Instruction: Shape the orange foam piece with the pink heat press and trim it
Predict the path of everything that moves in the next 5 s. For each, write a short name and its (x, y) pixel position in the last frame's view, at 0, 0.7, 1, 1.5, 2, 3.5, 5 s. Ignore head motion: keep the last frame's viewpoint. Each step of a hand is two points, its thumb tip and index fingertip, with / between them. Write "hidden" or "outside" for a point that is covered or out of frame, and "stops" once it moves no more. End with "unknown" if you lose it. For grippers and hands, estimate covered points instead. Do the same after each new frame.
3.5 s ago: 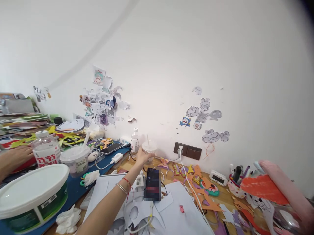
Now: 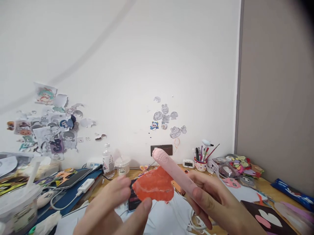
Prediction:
pink heat press (flat iron): (181, 178) (183, 178) (172, 166) (167, 176) (185, 173) (166, 180) (177, 180)
orange foam piece: (154, 185) (151, 171) (149, 170) (147, 170) (147, 166) (160, 166) (164, 172)
right hand: (188, 184)/(190, 200) (185, 170)/(179, 194) (179, 174)/(176, 190) (173, 183)/(171, 184) (187, 164)/(173, 182) (173, 190)/(173, 175) (185, 186)/(179, 174)

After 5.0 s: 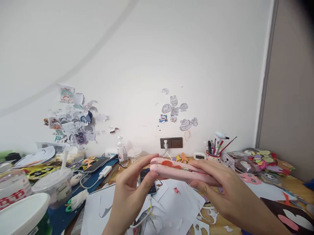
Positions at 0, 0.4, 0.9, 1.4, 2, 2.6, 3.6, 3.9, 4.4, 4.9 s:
pink heat press (flat iron): (184, 172) (183, 169) (196, 181) (195, 184) (194, 182) (193, 175) (198, 184) (197, 187) stops
orange foam piece: (171, 164) (172, 164) (187, 182) (185, 184) (181, 190) (183, 171) (187, 187) (186, 193) (188, 192) (188, 193)
left hand: (156, 167)/(157, 156) (157, 170)/(160, 158) (174, 192)/(176, 172) (177, 198)/(171, 202) (173, 186)/(175, 192) (175, 179)/(179, 172) (153, 176)/(156, 182) (129, 163)/(120, 177) (133, 175)/(134, 180) (130, 161)/(136, 176)
right hand: (193, 179)/(187, 167) (192, 174)/(190, 166) (220, 161)/(206, 167) (210, 160)/(205, 172) (198, 155)/(199, 176) (209, 156)/(204, 167) (206, 156)/(204, 175) (203, 158)/(203, 178) (206, 158)/(205, 178) (205, 157)/(205, 180)

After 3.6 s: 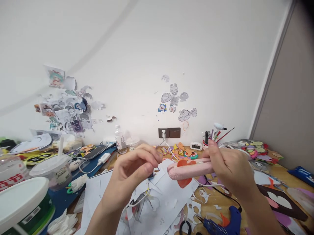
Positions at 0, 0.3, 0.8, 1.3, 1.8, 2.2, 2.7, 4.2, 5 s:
pink heat press (flat iron): (196, 170) (195, 172) (197, 171) (197, 172) (193, 172) (187, 176) (184, 179) (182, 186) (184, 192)
orange foam piece: (185, 172) (184, 177) (185, 177) (186, 177) (183, 178) (179, 182) (176, 184) (175, 192) (177, 198)
left hand: (153, 161)/(156, 167) (127, 148)/(119, 162) (132, 159)/(133, 165) (129, 146)/(136, 161) (139, 146)/(137, 154) (158, 150)/(158, 160) (170, 170)/(172, 175) (169, 179)/(164, 178) (164, 173)/(149, 163)
right hand: (207, 144)/(203, 162) (203, 145)/(201, 164) (206, 145)/(203, 164) (205, 145)/(203, 166) (201, 145)/(200, 164) (195, 148)/(201, 168) (190, 152)/(200, 171) (186, 156)/(198, 175) (188, 157)/(201, 176)

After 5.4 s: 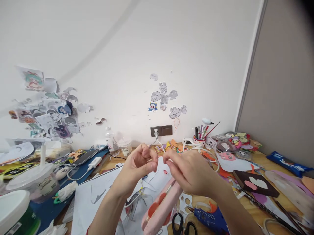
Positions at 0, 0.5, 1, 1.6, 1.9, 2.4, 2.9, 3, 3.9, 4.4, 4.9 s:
pink heat press (flat iron): (164, 206) (160, 203) (161, 203) (169, 181) (169, 180) (169, 180) (167, 178) (167, 177) (166, 153) (167, 162) (166, 162)
orange foam piece: (159, 208) (153, 211) (156, 204) (163, 186) (164, 184) (158, 179) (154, 176) (154, 176) (155, 146) (149, 155) (147, 162)
left hand: (158, 162)/(144, 158) (162, 162)/(149, 158) (160, 160)/(149, 158) (153, 169)/(154, 172) (155, 175)/(155, 180) (150, 169)/(149, 178) (148, 165)/(146, 174) (148, 164)/(146, 173) (146, 151)/(149, 143) (135, 157)/(140, 147) (135, 162)/(141, 162)
right hand: (169, 163)/(165, 163) (164, 167)/(160, 163) (168, 164)/(164, 163) (171, 153)/(183, 166) (171, 153)/(182, 165) (172, 155)/(179, 164) (172, 151)/(182, 165) (172, 151)/(182, 164) (177, 146)/(176, 155) (170, 168)/(168, 159) (169, 173)/(165, 151)

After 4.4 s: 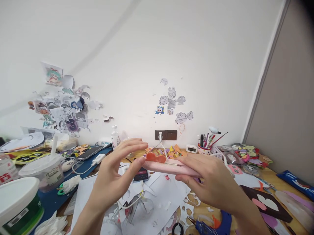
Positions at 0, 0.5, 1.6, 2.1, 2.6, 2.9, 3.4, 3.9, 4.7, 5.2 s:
pink heat press (flat iron): (174, 168) (173, 168) (175, 169) (174, 166) (172, 167) (161, 166) (163, 156) (171, 152) (179, 150) (174, 172)
orange foam piece: (156, 158) (155, 165) (165, 160) (164, 161) (161, 162) (152, 159) (158, 147) (167, 141) (170, 148) (162, 166)
left hand: (145, 159)/(150, 149) (144, 164)/(151, 165) (146, 165)/(150, 153) (153, 158)/(156, 153) (151, 154)/(154, 150) (145, 150)/(147, 148) (155, 151)/(157, 142) (183, 175)/(168, 156) (158, 163)/(155, 163) (143, 155)/(144, 157)
right hand: (177, 174)/(175, 164) (175, 179)/(172, 156) (182, 176)/(177, 162) (176, 172)/(186, 177) (171, 171)/(183, 180) (160, 172)/(170, 181) (165, 164)/(168, 177) (171, 157)/(170, 175) (182, 151)/(185, 144) (175, 180)/(188, 184)

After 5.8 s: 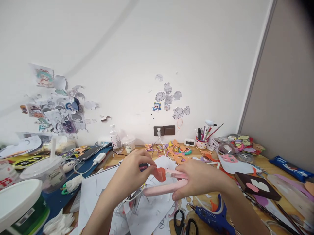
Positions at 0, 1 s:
left hand: (154, 165)/(161, 172) (148, 160)/(149, 167)

